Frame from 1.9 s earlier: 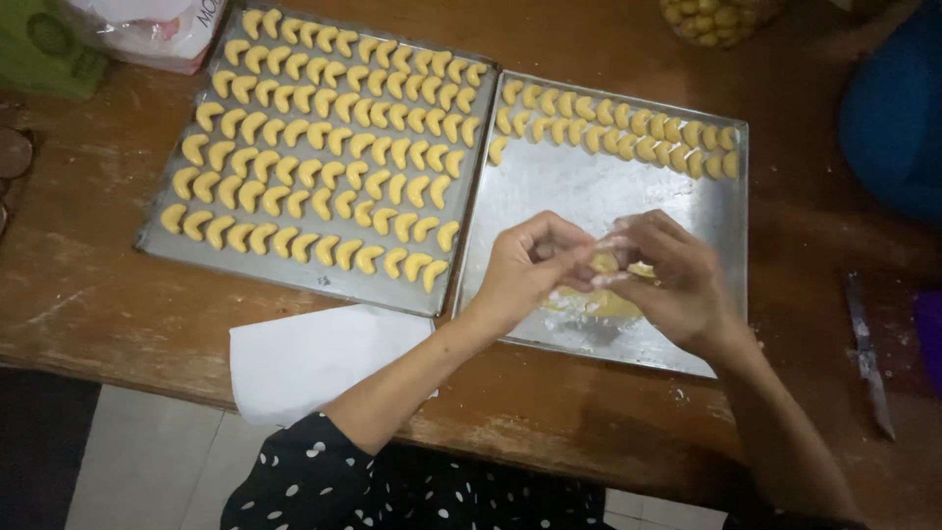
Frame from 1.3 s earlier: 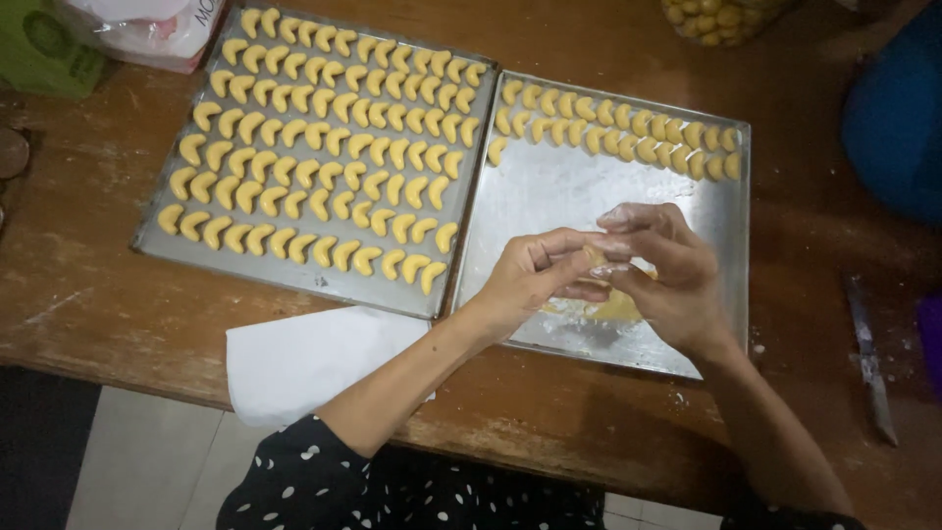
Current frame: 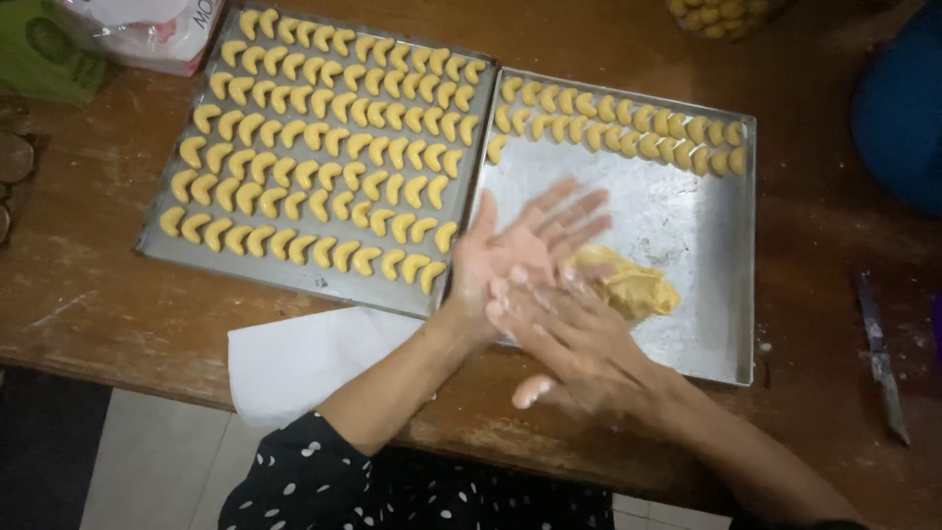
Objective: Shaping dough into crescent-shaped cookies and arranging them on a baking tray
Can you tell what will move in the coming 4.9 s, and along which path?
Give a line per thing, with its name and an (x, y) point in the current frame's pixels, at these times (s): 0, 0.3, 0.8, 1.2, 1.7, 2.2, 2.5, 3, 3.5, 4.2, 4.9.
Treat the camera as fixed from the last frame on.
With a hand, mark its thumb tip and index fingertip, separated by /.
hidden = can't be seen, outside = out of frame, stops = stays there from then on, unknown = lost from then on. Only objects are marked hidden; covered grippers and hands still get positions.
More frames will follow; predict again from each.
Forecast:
small yellow dough piece: hidden hidden hidden hidden (511, 280) (532, 282) (576, 253) (591, 243) (566, 160) (512, 151) (512, 154)
left hand: (478, 188)/(576, 175) (468, 184)/(566, 170) (473, 187)/(573, 174) (469, 186)/(563, 169) (475, 187)/(570, 172) (511, 203)/(584, 188) (560, 227)/(596, 225) (568, 227)/(594, 237) (580, 242)/(605, 240) (601, 283)/(627, 272) (597, 278)/(621, 267)
right hand: (516, 413)/(490, 306) (509, 374)/(502, 282) (507, 368)/(508, 283) (506, 364)/(498, 274) (516, 365)/(510, 267) (527, 294)/(536, 264) (570, 255)/(577, 237) (586, 244)/(591, 224) (565, 165)/(571, 146) (525, 156)/(524, 134) (533, 169)/(532, 142)

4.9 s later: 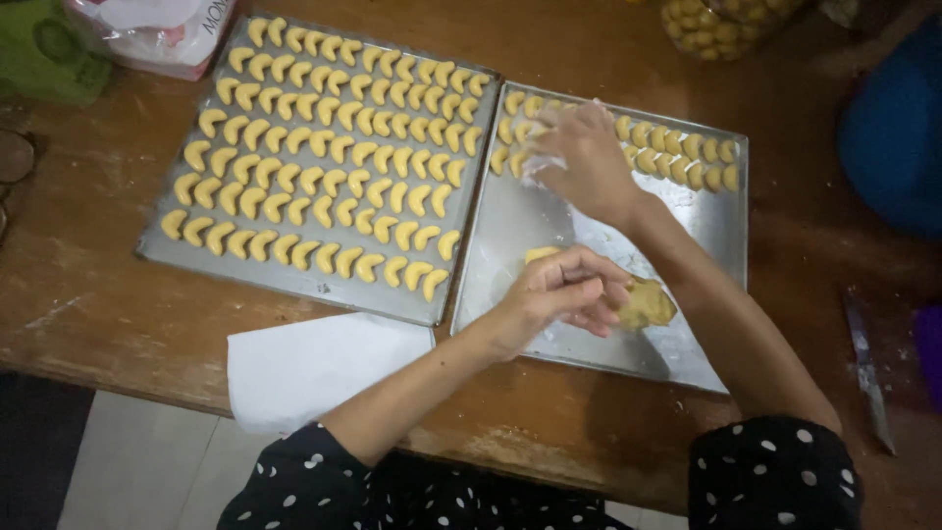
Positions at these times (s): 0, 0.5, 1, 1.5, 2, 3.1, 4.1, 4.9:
small yellow dough piece: hidden hidden hidden (699, 265) (617, 272) (599, 269) (581, 254) hidden
left hand: (603, 285)/(625, 276) (601, 278)/(615, 271) (605, 283)/(619, 270) (603, 281)/(614, 269) (598, 264)/(607, 242) (594, 264)/(618, 257) (575, 245)/(593, 241) (503, 193)/(583, 192)
right hand: (536, 179)/(536, 153) (644, 311)/(635, 275) (657, 308)/(652, 276) (691, 285)/(693, 255) (592, 286)/(599, 251) (601, 276)/(602, 255) (612, 276)/(606, 271) (523, 342)/(525, 281)

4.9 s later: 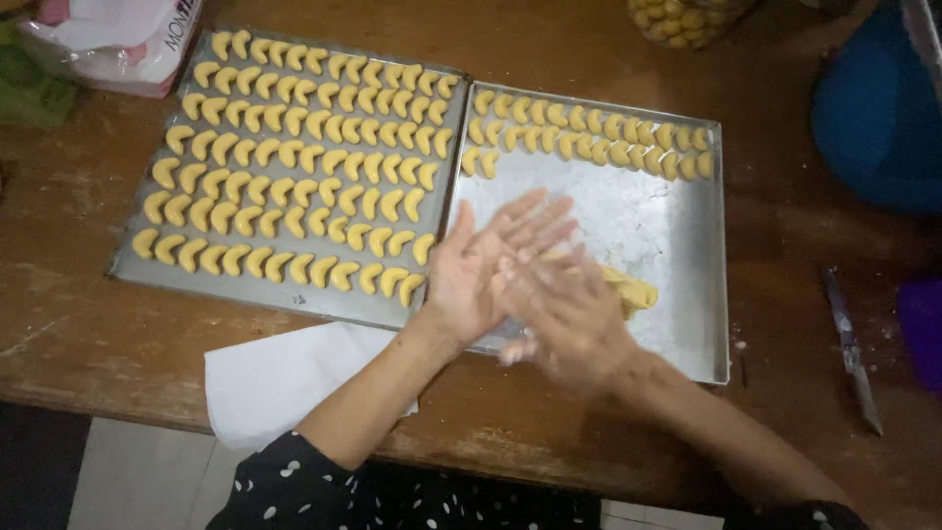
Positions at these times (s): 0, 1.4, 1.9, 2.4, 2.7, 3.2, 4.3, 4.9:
small yellow dough piece: hidden (487, 285) (499, 285) (546, 258) (552, 254) (561, 250) (524, 165) (508, 163)
left hand: (469, 194)/(551, 189) (449, 198)/(538, 181) (454, 207)/(543, 195) (530, 231)/(558, 230) (541, 235)/(548, 242) (550, 243)/(553, 242) (569, 273)/(579, 251) (565, 265)/(578, 246)
right hand: (495, 344)/(496, 283) (490, 368)/(481, 266) (505, 315)/(514, 242) (554, 262)/(557, 247) (556, 259)/(561, 227) (561, 257)/(564, 233) (531, 169)/(528, 150) (512, 167)/(510, 147)

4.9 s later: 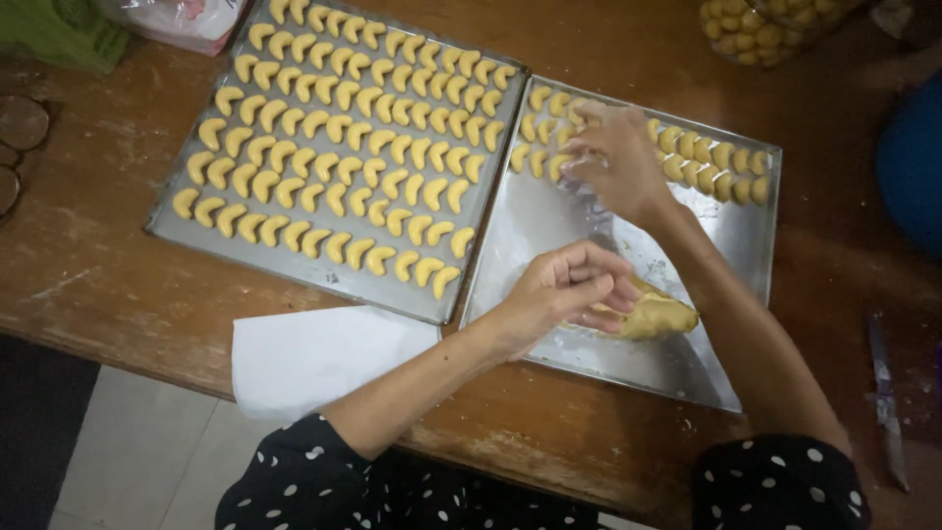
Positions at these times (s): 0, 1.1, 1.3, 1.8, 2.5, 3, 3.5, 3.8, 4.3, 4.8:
small yellow dough piece: (558, 166) (616, 280) (616, 279) (617, 277) (617, 275) (615, 258) (574, 172) (551, 167) stops
left hand: (616, 281)/(629, 263) (611, 276)/(603, 231) (615, 278)/(608, 230) (599, 261)/(602, 232) (601, 268)/(603, 228) (601, 256)/(606, 249) (624, 303)/(633, 281) (620, 303)/(631, 284) (617, 298)/(628, 285) (610, 273)/(620, 266)
right hand: (561, 171)/(563, 150) (608, 287)/(604, 264) (613, 281)/(611, 262) (639, 302)/(634, 285) (629, 271)/(617, 257) (615, 255)/(618, 249) (578, 171)/(585, 154) (557, 170)/(559, 149) (577, 173)/(576, 152) (631, 306)/(627, 289)

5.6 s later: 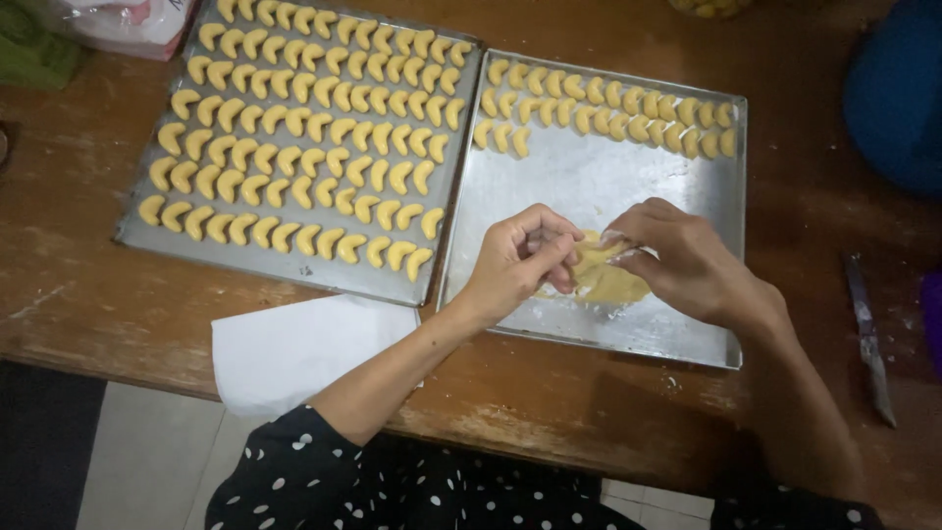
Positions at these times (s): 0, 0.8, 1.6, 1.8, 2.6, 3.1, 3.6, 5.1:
small yellow dough piece: (612, 250) (576, 243) (578, 233) (576, 239) hidden hidden hidden (499, 272)
left hand: (570, 241)/(579, 237) (571, 231)/(577, 230) (577, 239)/(601, 225) (575, 236)/(587, 242) (464, 171)/(566, 165) (450, 166)/(550, 150) (452, 171)/(553, 158) (467, 181)/(557, 171)
right hand: (614, 259)/(602, 249) (594, 253)/(592, 232) (580, 238)/(586, 228) (567, 263)/(580, 209) (501, 347)/(499, 265) (496, 360)/(491, 284) (488, 344)/(492, 265) (503, 343)/(500, 242)

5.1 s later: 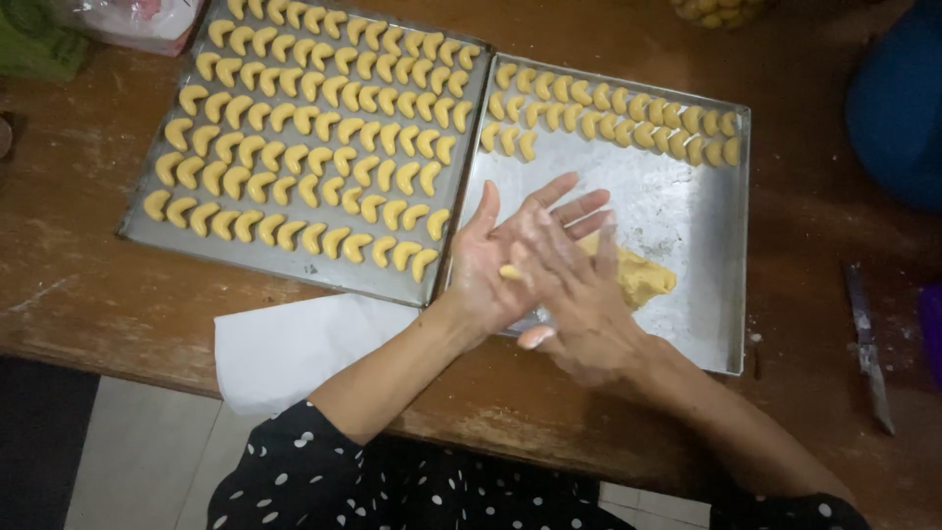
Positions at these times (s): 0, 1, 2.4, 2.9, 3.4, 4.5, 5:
small yellow dough piece: (511, 272) (579, 238) (544, 143) stops
small yellow dough piece: hidden hidden hidden hidden hidden (612, 233) (585, 237)
left hand: (481, 180)/(570, 173) (568, 214)/(587, 217) (586, 248)/(600, 233) (574, 228)/(591, 217) (562, 221)/(581, 222) (584, 241)/(583, 225) (581, 229)/(591, 226)
right hand: (513, 343)/(512, 242) (586, 246)/(594, 218) (546, 162)/(549, 138) (622, 226)/(608, 195) (619, 269)/(618, 257) (624, 252)/(609, 222) (597, 239)/(597, 209)

